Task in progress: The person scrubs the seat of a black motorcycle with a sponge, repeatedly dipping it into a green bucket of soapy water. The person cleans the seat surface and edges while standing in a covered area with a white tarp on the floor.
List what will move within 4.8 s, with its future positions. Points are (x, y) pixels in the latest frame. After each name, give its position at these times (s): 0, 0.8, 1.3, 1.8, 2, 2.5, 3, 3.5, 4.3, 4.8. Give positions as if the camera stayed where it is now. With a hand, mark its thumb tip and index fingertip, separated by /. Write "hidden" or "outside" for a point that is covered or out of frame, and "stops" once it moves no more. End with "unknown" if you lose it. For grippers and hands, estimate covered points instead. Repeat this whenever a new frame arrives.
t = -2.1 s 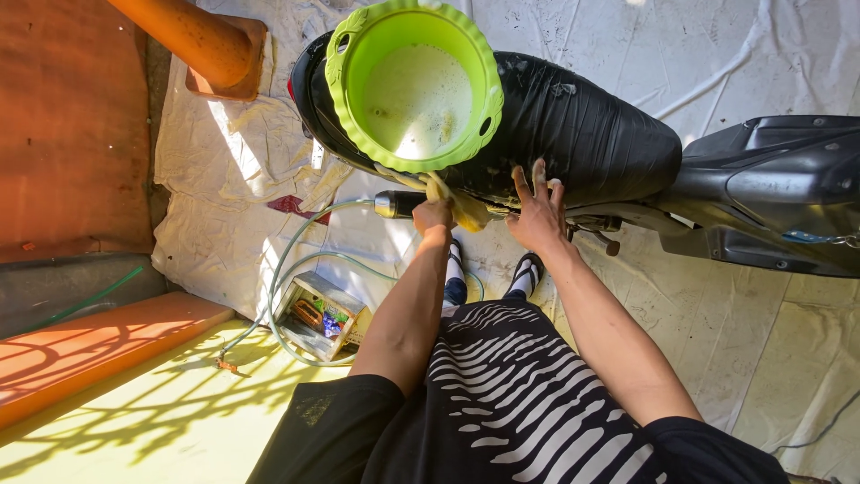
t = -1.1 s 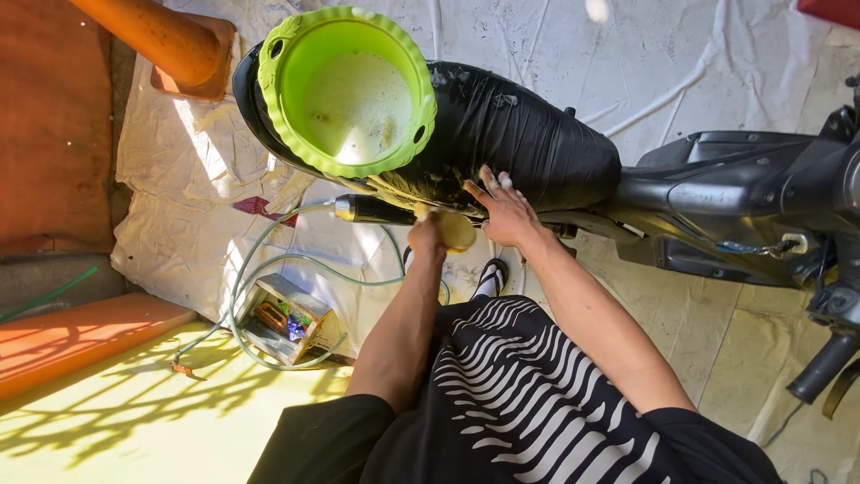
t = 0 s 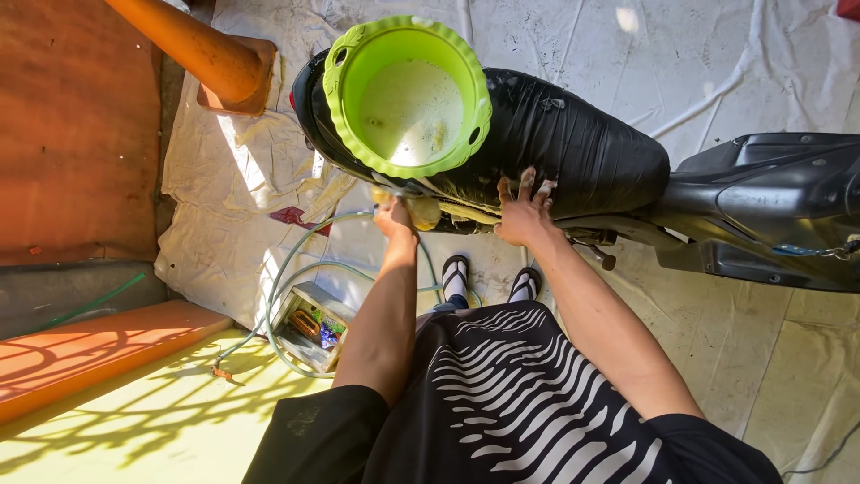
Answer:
yellow sponge: (417, 211) (439, 219) (419, 210) (451, 216) (486, 241) (469, 234) (469, 227) (507, 242) (454, 218) (463, 216)
left hand: (394, 193)/(395, 197) (427, 207)/(422, 211) (406, 199)/(406, 206) (437, 203)/(437, 207) (476, 213)/(469, 218) (460, 213)/(456, 215) (469, 204)/(471, 213) (449, 229)/(447, 234) (440, 237)/(437, 237) (460, 203)/(442, 212)
right hand: (497, 225)/(503, 179) (462, 224)/(468, 168) (472, 218)/(468, 170) (475, 217)/(470, 169) (474, 218)/(470, 170) (477, 215)/(472, 169) (459, 239)/(473, 215) (520, 235)/(537, 242) (476, 213)/(479, 210) (483, 215)/(481, 206)

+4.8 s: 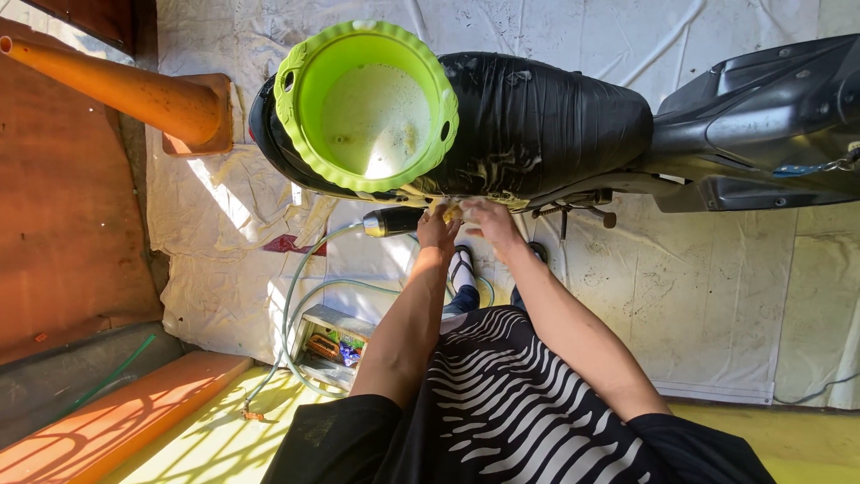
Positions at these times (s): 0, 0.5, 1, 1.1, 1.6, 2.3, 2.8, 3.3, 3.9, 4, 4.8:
yellow sponge: (450, 212) (468, 203) (473, 217) (468, 219) (449, 207) (460, 213) (479, 223) (452, 213) (517, 231) (491, 229) (413, 212)
left hand: (445, 200)/(429, 212) (463, 199)/(455, 207) (460, 209)/(448, 208) (455, 206)/(447, 206) (426, 196)/(411, 204) (431, 198)/(425, 200) (455, 203)/(449, 203) (419, 197)/(410, 200) (485, 214)/(484, 220) (459, 219)/(457, 230) (376, 204)/(377, 209)
right hand: (469, 209)/(465, 200) (502, 185)/(507, 138) (499, 190)/(506, 138) (498, 190)/(506, 138) (498, 191)/(506, 139) (499, 192)/(509, 140) (501, 192)/(510, 138) (502, 190)/(510, 138) (506, 194)/(509, 140) stops

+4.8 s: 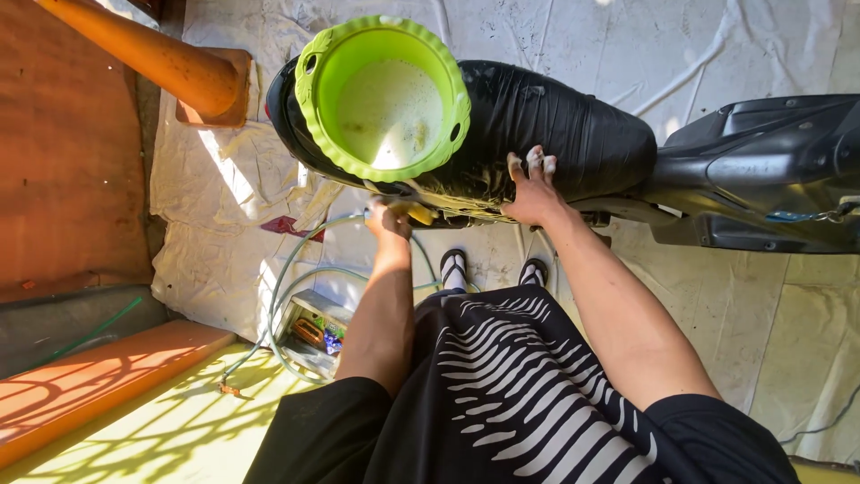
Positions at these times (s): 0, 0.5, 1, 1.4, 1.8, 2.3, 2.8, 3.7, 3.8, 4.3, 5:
yellow sponge: (411, 211) (431, 217) (399, 211) (417, 207) (381, 203) (414, 223) (445, 224) (476, 216) (473, 226) (528, 235) (492, 234)
left hand: (377, 198)/(377, 203) (401, 199)/(404, 202) (379, 192)/(373, 196) (390, 195)/(383, 195) (355, 183)/(343, 184) (390, 221)/(381, 229) (424, 213)/(420, 213) (453, 210)/(451, 217) (459, 216)/(456, 217) (429, 238)/(423, 227) (448, 234)/(444, 225)
right hand: (499, 206)/(513, 158) (465, 209)/(484, 155) (466, 206)/(483, 155) (470, 206)/(483, 156) (472, 205)/(483, 160) (473, 204)/(485, 158) (474, 203)/(485, 156) (500, 221)/(516, 206) (489, 220)/(507, 217) (527, 229)/(539, 237) (508, 221)/(514, 224)

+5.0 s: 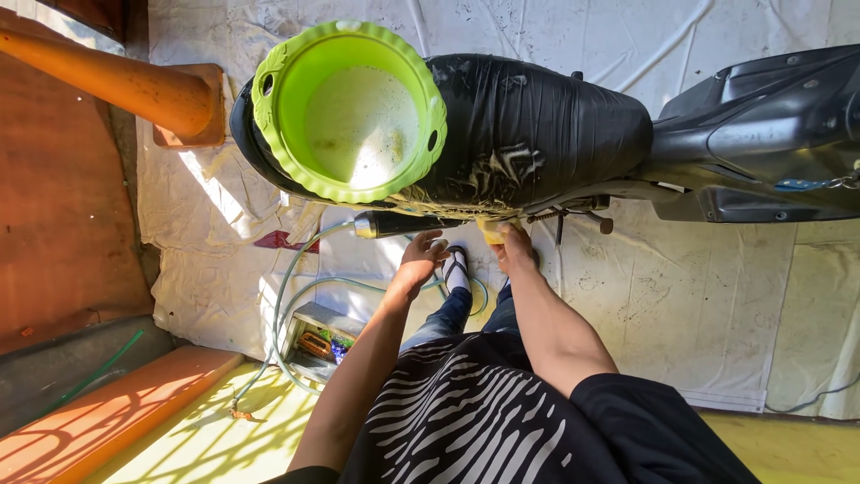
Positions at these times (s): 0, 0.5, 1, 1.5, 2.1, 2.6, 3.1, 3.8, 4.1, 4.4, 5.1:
yellow sponge: (492, 231) (448, 224) (435, 234) (383, 231) (417, 227) (419, 225) (354, 222) (408, 230) (363, 222) (422, 240) (417, 215)
left hand: (444, 243)/(440, 233) (420, 239)/(415, 231) (410, 220)/(404, 219) (357, 232)/(347, 239) (379, 212)/(377, 215) (389, 213)/(387, 212) (316, 215)/(312, 213) (367, 211)/(377, 216) (326, 214)/(337, 214) (390, 219)/(389, 217) (401, 208)/(400, 208)
right hand: (507, 216)/(514, 219) (467, 214)/(468, 215) (453, 232)/(456, 222) (440, 230)/(434, 179) (448, 226)/(433, 171) (447, 227)/(432, 171) (450, 226)/(434, 172) (451, 225)/(434, 170) (452, 224)/(437, 171) (455, 224)/(438, 171) (433, 234)/(432, 216)

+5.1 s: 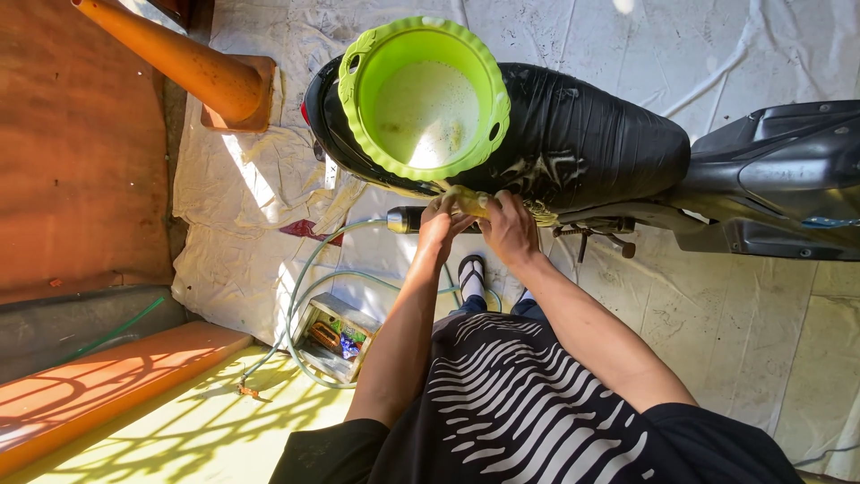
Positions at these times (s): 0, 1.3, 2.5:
right hand: (479, 222)/(482, 203) (473, 217)/(470, 212) (519, 206)/(528, 156)

